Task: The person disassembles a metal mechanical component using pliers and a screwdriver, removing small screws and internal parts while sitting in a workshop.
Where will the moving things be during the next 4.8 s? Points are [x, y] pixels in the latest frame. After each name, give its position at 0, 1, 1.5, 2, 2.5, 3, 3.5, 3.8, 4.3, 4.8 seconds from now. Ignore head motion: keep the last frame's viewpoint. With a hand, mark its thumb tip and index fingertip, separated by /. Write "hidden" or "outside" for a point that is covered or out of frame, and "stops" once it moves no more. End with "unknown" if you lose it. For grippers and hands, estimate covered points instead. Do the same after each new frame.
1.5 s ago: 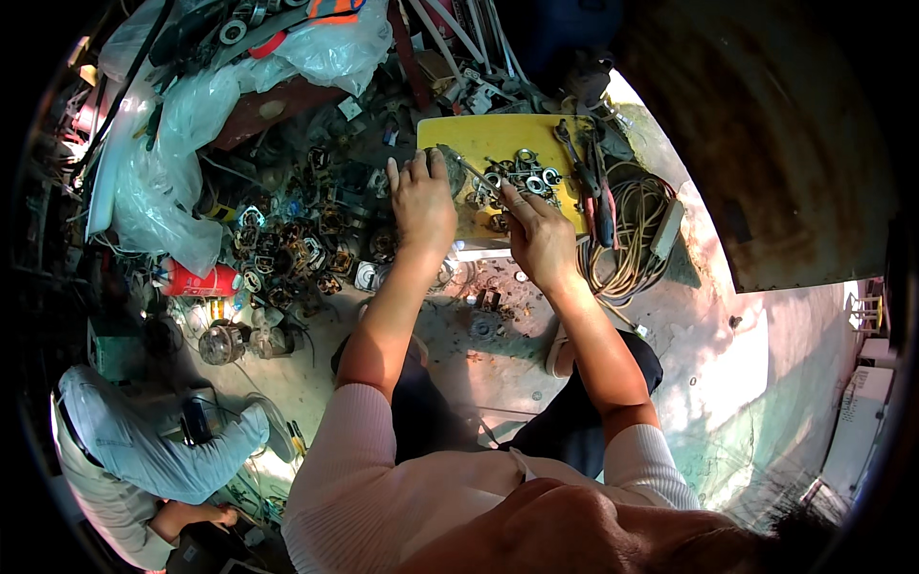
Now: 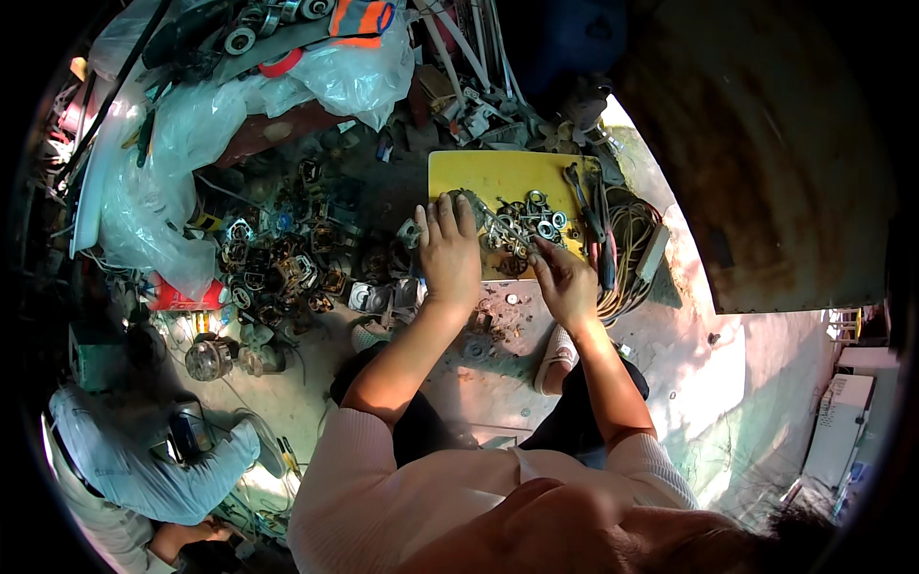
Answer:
wrench with dark green handle: [579, 195] [579, 195] [579, 195] [579, 195] [579, 199] [436, 128] [453, 136] [454, 138] [454, 143] [448, 146]
left hand: [463, 226]/[457, 196] [456, 188]/[458, 189] [452, 191]/[452, 190] [479, 160]/[480, 153] [563, 185]/[570, 184] [441, 152]/[432, 145] [452, 154]/[442, 136] [456, 159]/[441, 146] [455, 163]/[458, 162] [446, 166]/[447, 166]
right hand: [535, 257]/[541, 238] [549, 254]/[527, 254] [533, 249]/[522, 261] [527, 268]/[534, 250] [518, 270]/[525, 254] [519, 270]/[527, 252] [521, 271]/[529, 252] [520, 270]/[526, 254] [543, 261]/[515, 257] [521, 276]/[526, 247]

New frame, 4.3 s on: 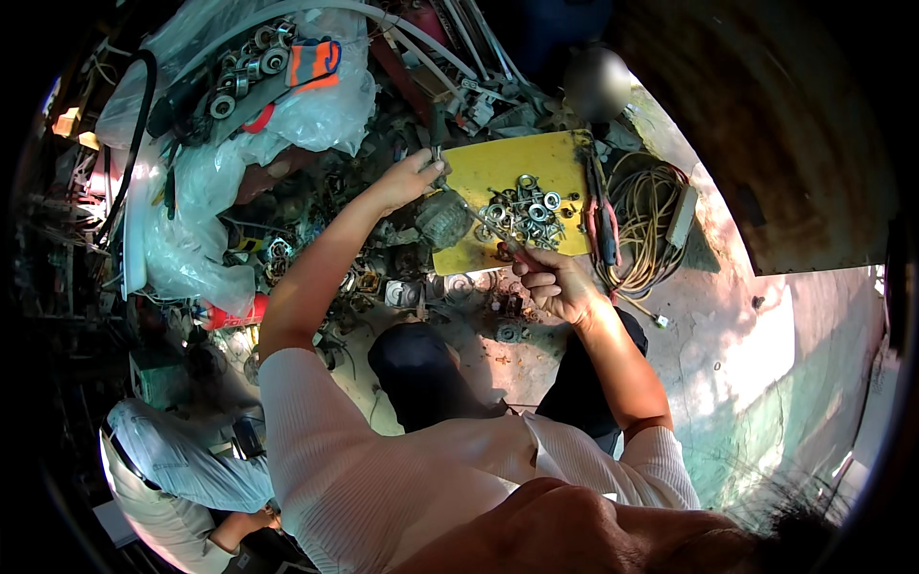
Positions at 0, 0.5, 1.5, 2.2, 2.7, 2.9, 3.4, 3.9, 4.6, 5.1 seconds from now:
right hand: [533, 247]/[506, 247] [511, 264]/[512, 236] [523, 242]/[515, 223] [512, 244]/[502, 235] [519, 239]/[507, 233] [523, 246]/[508, 239] [522, 246]/[501, 248] [524, 241]/[504, 239] [512, 243]/[516, 226] [510, 238]/[503, 233]

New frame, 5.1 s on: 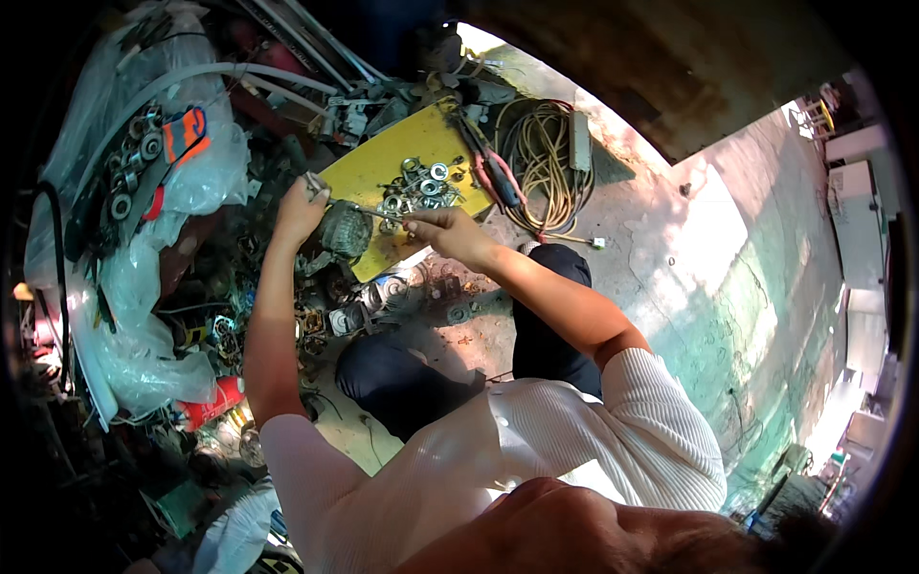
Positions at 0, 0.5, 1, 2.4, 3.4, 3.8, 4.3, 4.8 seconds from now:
left hand: [326, 192]/[320, 188] [316, 195]/[314, 188] [325, 193]/[321, 187] [333, 198]/[332, 192] stops

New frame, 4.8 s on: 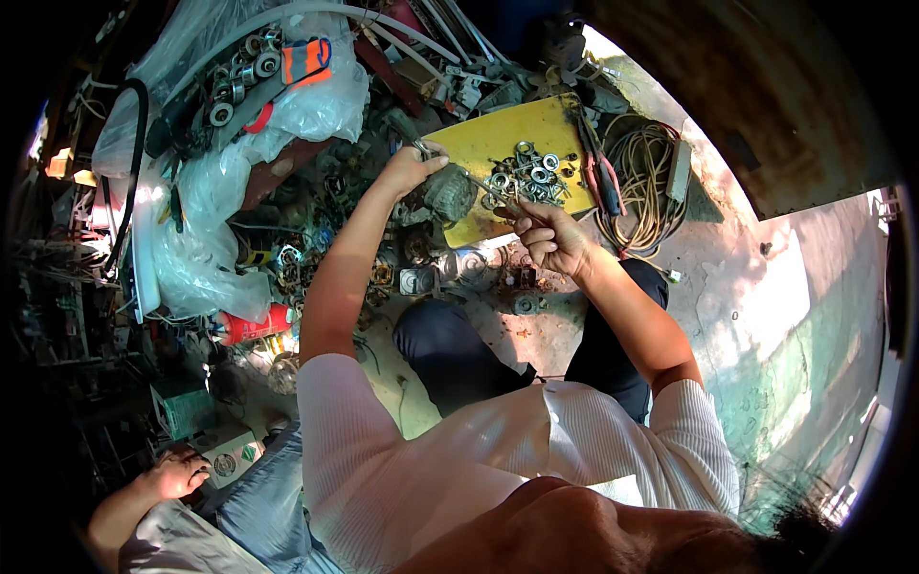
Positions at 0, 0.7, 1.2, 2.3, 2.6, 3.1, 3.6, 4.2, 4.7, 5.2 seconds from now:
right hand: [527, 197]/[508, 205] [532, 196]/[509, 199] [515, 206]/[511, 192] [517, 207]/[515, 196] [530, 191]/[513, 189] [513, 213]/[511, 190] [516, 214]/[512, 189] [516, 212]/[518, 196] [523, 207]/[513, 198] [525, 198]/[508, 207]

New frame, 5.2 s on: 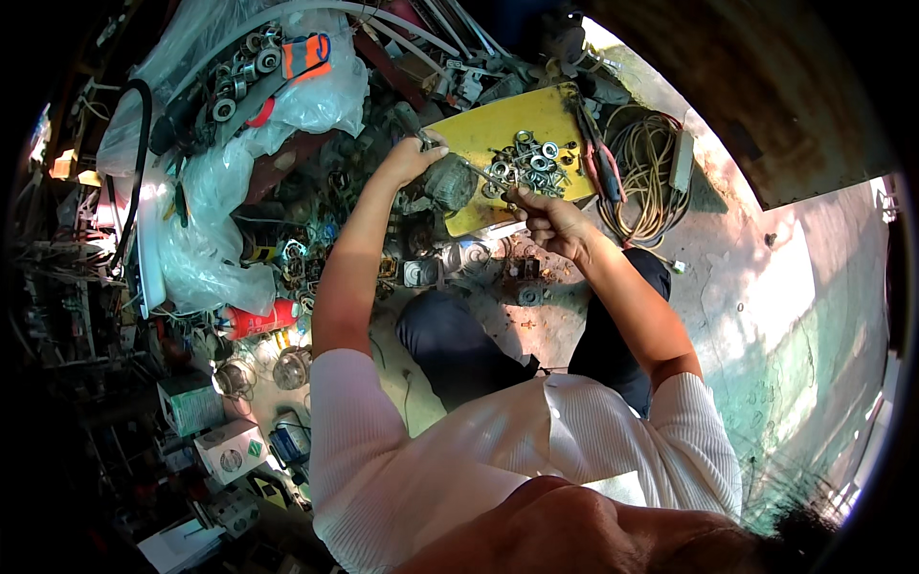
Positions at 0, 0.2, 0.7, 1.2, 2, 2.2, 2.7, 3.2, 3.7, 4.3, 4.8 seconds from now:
right hand: [524, 187]/[507, 197] [514, 199]/[515, 180] [518, 201]/[518, 188] [518, 191]/[512, 197] [523, 186]/[507, 198] [519, 195]/[516, 194] [520, 188]/[510, 197] [525, 184]/[511, 199] [517, 193]/[516, 204] [517, 183]/[517, 196] [520, 189]/[530, 184]

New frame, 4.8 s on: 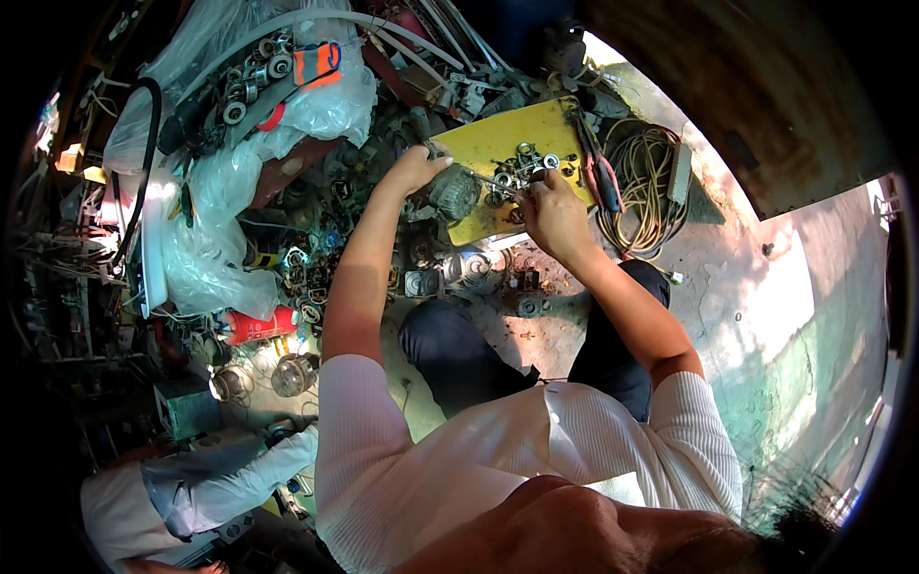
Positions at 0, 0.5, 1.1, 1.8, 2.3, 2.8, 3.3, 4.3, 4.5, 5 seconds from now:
red-handled screwdriver: [514, 189] [516, 192] [515, 191] [512, 199] [516, 192] [512, 165] [476, 163] [490, 156] [487, 158] [495, 154]
wrench with dark green handle: [427, 141] [427, 139] [425, 141] [427, 140] [428, 140] [430, 140] [430, 140] [425, 128] [422, 123] [409, 123]
left hand: [450, 163]/[445, 156] [450, 162]/[446, 157] [447, 162]/[442, 159] [448, 162]/[443, 159] [450, 162]/[446, 158] [453, 164]/[447, 157] [452, 161]/[446, 156] [441, 147]/[445, 150] [437, 145]/[442, 150] [427, 140]/[432, 148]
right hand: [523, 198]/[533, 194] [522, 201]/[530, 191] [524, 204]/[529, 196] [523, 192]/[520, 195] [526, 201]/[535, 184] [501, 183]/[513, 185] [473, 171]/[486, 174] [474, 169]/[484, 174] [471, 171]/[483, 175] [478, 178]/[488, 177]

